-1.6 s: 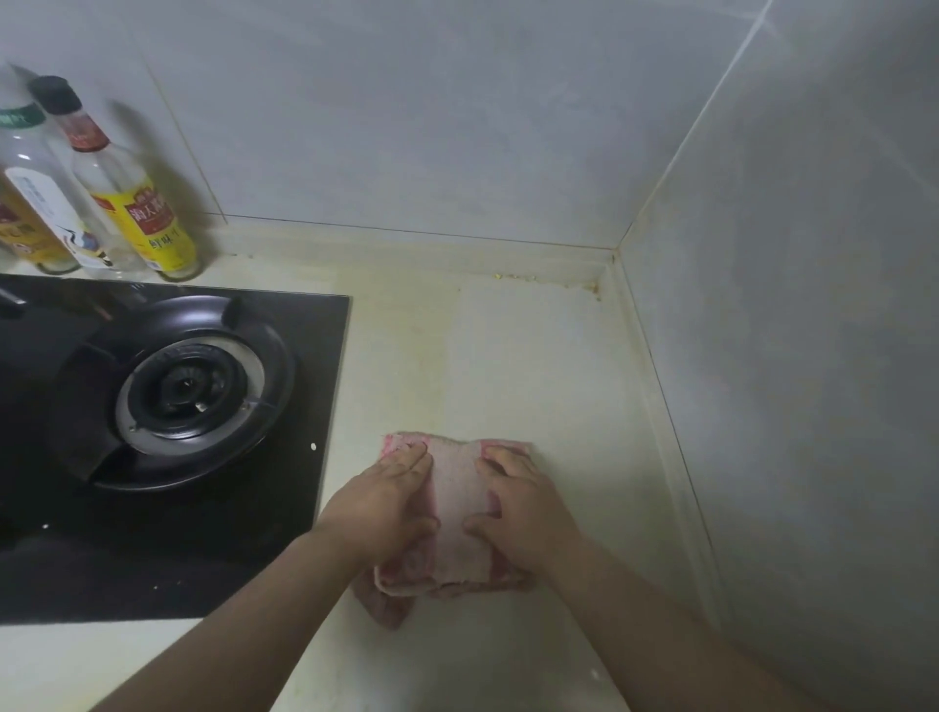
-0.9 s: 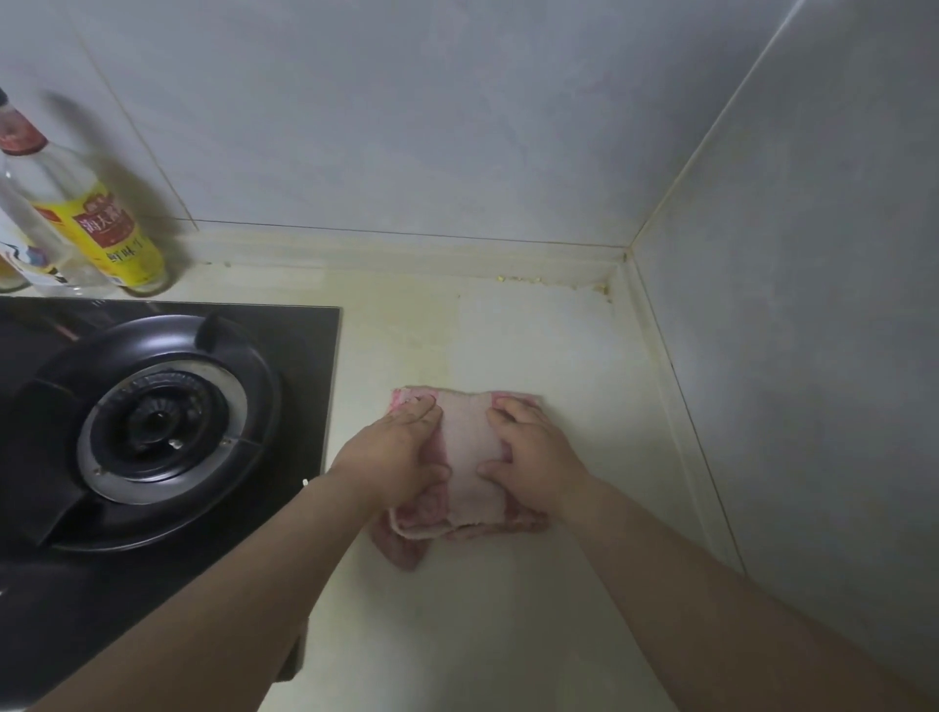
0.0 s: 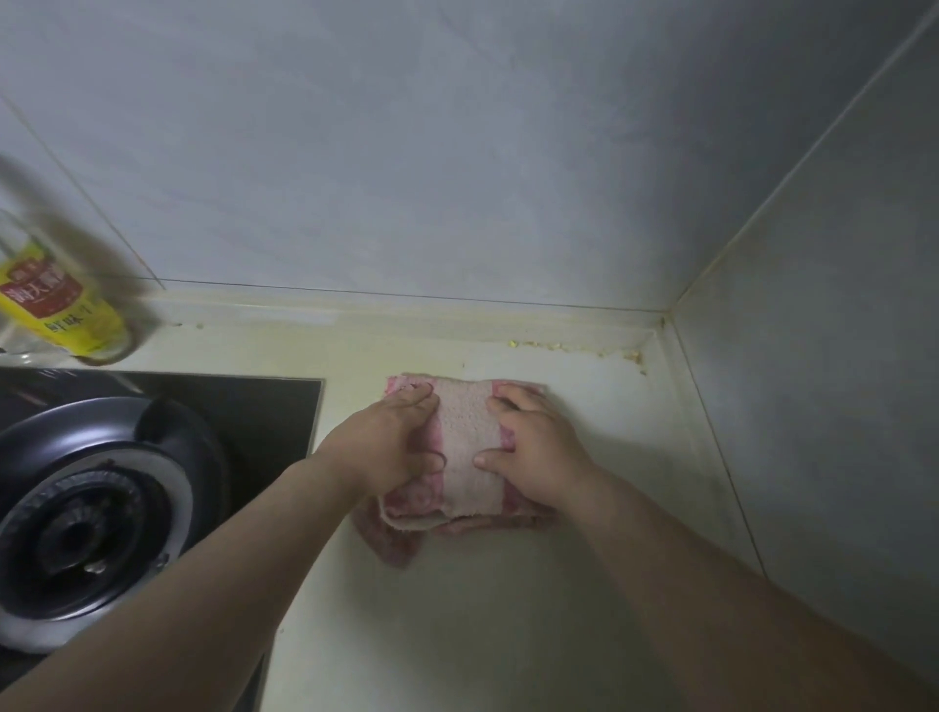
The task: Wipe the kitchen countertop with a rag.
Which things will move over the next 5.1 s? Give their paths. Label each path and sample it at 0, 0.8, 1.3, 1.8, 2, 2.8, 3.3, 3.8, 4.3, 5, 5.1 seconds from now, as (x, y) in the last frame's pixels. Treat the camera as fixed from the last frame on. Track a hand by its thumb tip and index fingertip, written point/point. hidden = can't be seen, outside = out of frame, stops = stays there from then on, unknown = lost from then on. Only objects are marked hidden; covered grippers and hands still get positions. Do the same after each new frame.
pink and white striped rag: (462, 457) (455, 400) (415, 439) (396, 455) (393, 452) (335, 403) (271, 388) (195, 362) (271, 395) (219, 375) (242, 382)
left hand: (445, 454)/(438, 382) (437, 399)/(433, 335) (393, 446)/(387, 369) (377, 449)/(372, 385) (340, 469)/(348, 431) (233, 514)/(221, 462) (240, 523)/(232, 481) (235, 524)/(232, 477) (236, 520)/(226, 472) (225, 514)/(217, 449) (221, 513)/(213, 445)
right hand: (472, 454)/(490, 389) (460, 397)/(479, 340) (418, 433)/(439, 367) (410, 438)/(418, 385) (371, 442)/(381, 391) (295, 397)/(291, 341) (222, 391)/(206, 339) (141, 388)/(127, 339) (244, 397)/(223, 346) (191, 387)/(171, 343) (215, 390)/(194, 344)

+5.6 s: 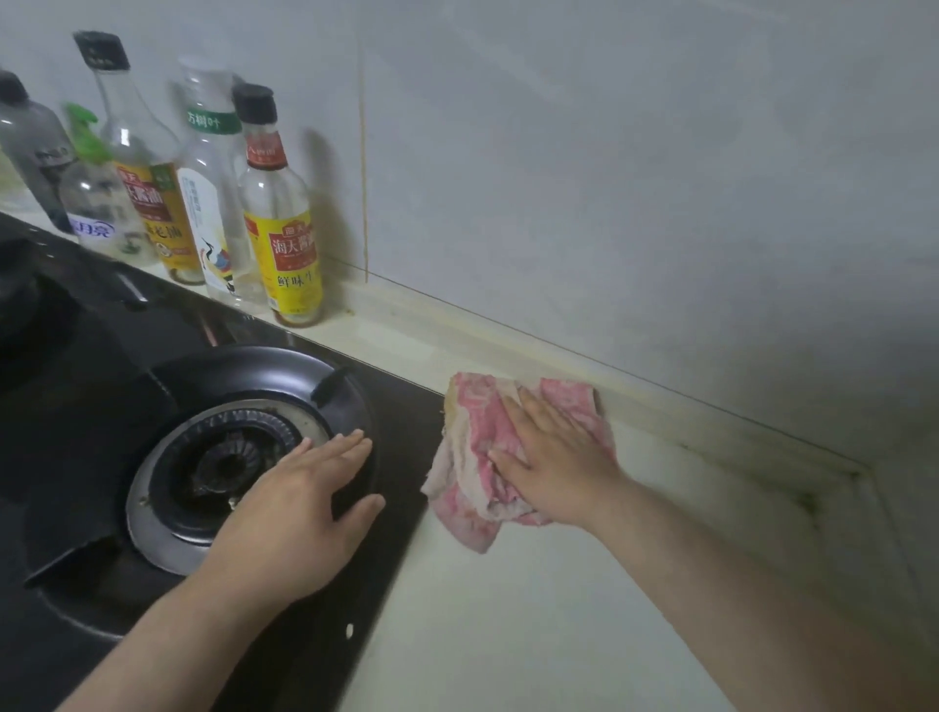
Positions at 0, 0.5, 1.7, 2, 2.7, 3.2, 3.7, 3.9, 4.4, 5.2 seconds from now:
pink and white striped rag: (511, 452) (547, 503) (511, 552) (496, 604) outside outside outside outside outside outside
left hand: (386, 489)/(375, 420) (546, 508)/(567, 441) (468, 596)/(502, 488) (447, 660)/(486, 531) outside/(436, 665) outside outside outside outside outside
right hand: (491, 442)/(506, 386) (562, 524)/(574, 455) (518, 596)/(553, 495) (503, 653)/(543, 536) outside/(518, 666) outside outside outside outside outside

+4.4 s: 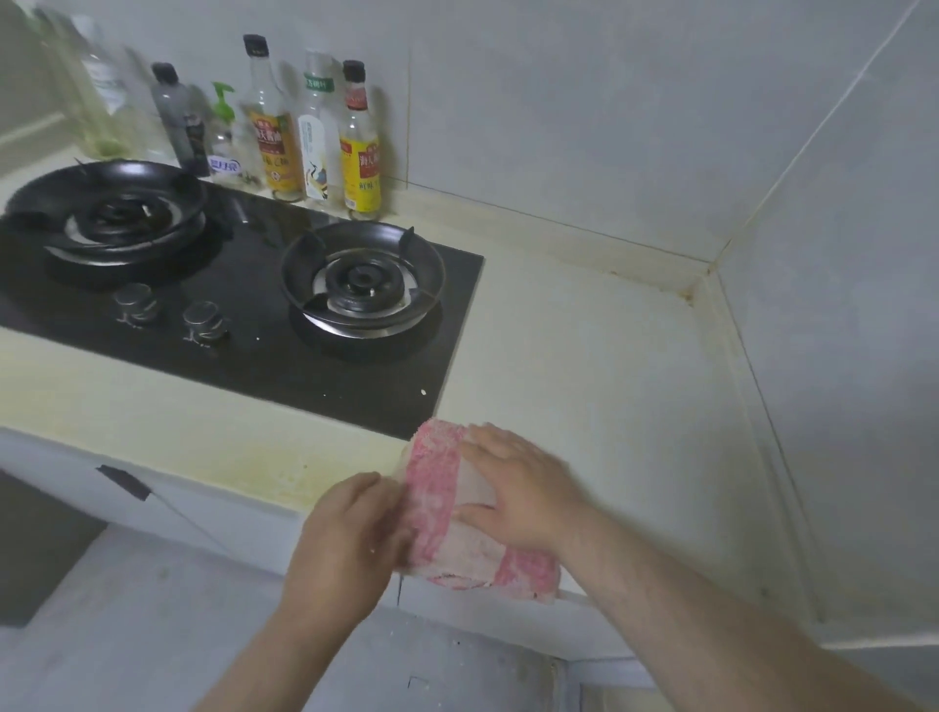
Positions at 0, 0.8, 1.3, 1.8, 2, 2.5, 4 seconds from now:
pink and white striped rag: (469, 514) (436, 501) (374, 489) (333, 475) (315, 468) (266, 453) (371, 487)
left hand: (402, 529)/(394, 483) (266, 525)/(278, 498) (239, 540)/(271, 505) (181, 524)/(232, 494) (172, 522)/(227, 488) (121, 513)/(164, 483) (127, 499)/(164, 478)
right hand: (450, 505)/(458, 427) (381, 529)/(398, 437) (308, 519)/(320, 430) (261, 511)/(266, 420) (238, 504)/(246, 413) (187, 490)/(190, 401) (347, 481)/(337, 458)

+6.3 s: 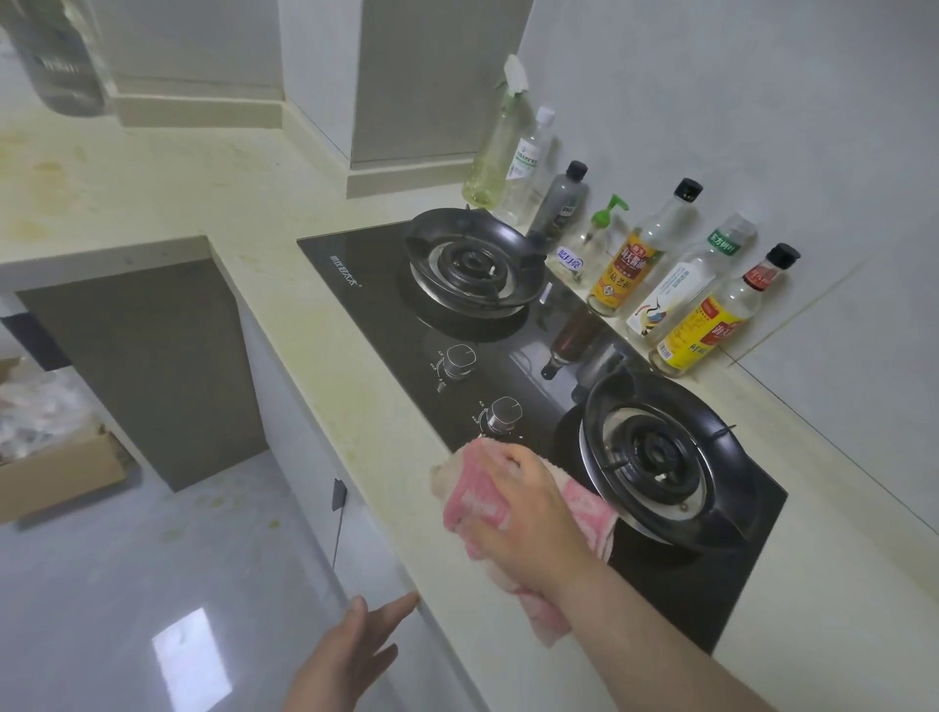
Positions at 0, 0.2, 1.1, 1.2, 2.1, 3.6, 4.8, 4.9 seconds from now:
pink and white striped rag: (522, 523) (507, 552) (526, 547) (515, 570) (542, 533) (374, 408) (378, 415) (372, 405)
left hand: (367, 592)/(417, 592) (364, 593)/(420, 612) unknown
right hand: (459, 517)/(475, 444) (449, 565)/(447, 495) (472, 535)/(475, 465) (450, 557)/(458, 488) (501, 492)/(519, 450) (313, 402)/(333, 349) (308, 417)/(346, 362) (302, 407)/(338, 351)

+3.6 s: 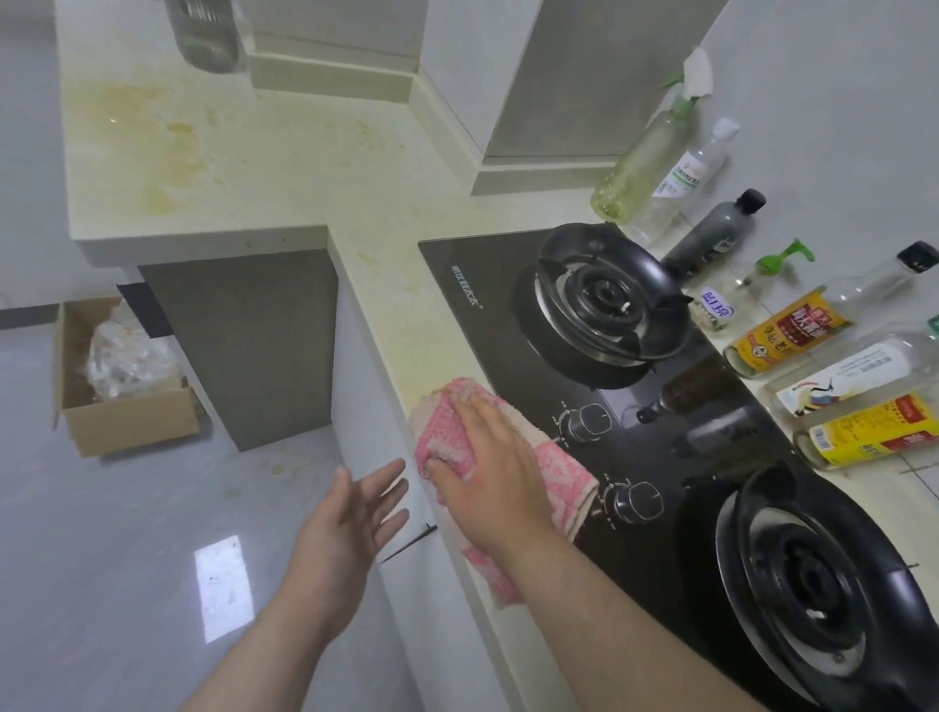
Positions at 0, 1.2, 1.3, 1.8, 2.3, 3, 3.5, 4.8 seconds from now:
pink and white striped rag: (496, 473) (506, 489) (499, 474) (481, 428) (454, 372) (437, 334) (475, 421) (410, 279)
left hand: (348, 467)/(402, 468) (366, 435)/(412, 440) (368, 434)/(412, 435) (364, 417)/(412, 437) (357, 416)/(409, 434) (368, 420)/(417, 439) (327, 379)/(390, 393) (302, 299)/(365, 318)
right hand: (431, 455)/(456, 390) (428, 477)/(470, 409) (422, 462)/(462, 394) (405, 425)/(442, 356) (383, 373)/(415, 313) (366, 337)/(396, 276) (399, 413)/(440, 345) (347, 275)/(376, 233)

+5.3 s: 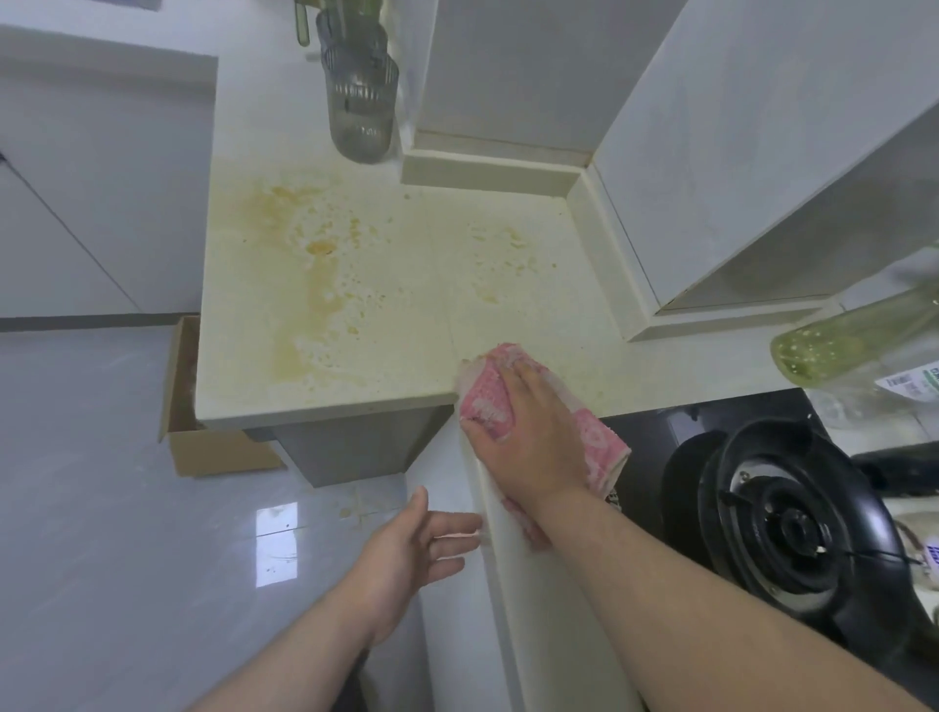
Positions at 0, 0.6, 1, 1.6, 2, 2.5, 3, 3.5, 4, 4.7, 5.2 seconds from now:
pink and white striped rag: (538, 432) (535, 405) (530, 352) (527, 344) (522, 386) (609, 390) (598, 402) (678, 404) (619, 399) (524, 365) (491, 265)
left hand: (424, 487)/(482, 521) (424, 406)/(466, 419) (429, 400)/(472, 423) (429, 397)/(475, 421) (424, 382)/(467, 400) (424, 381)/(465, 403) (429, 377)/(468, 401) (428, 375)/(468, 398) (427, 378)/(470, 400) (419, 381)/(469, 400) unknown
right hand: (468, 415)/(505, 359) (468, 390)/(503, 338) (471, 325)/(507, 285) (474, 319)/(505, 278) (474, 370)/(500, 317) (602, 379)/(588, 329) (568, 397)/(564, 365) (649, 378)/(643, 368) (573, 384)/(580, 336) (470, 361)/(476, 308) (445, 246)/(457, 209)

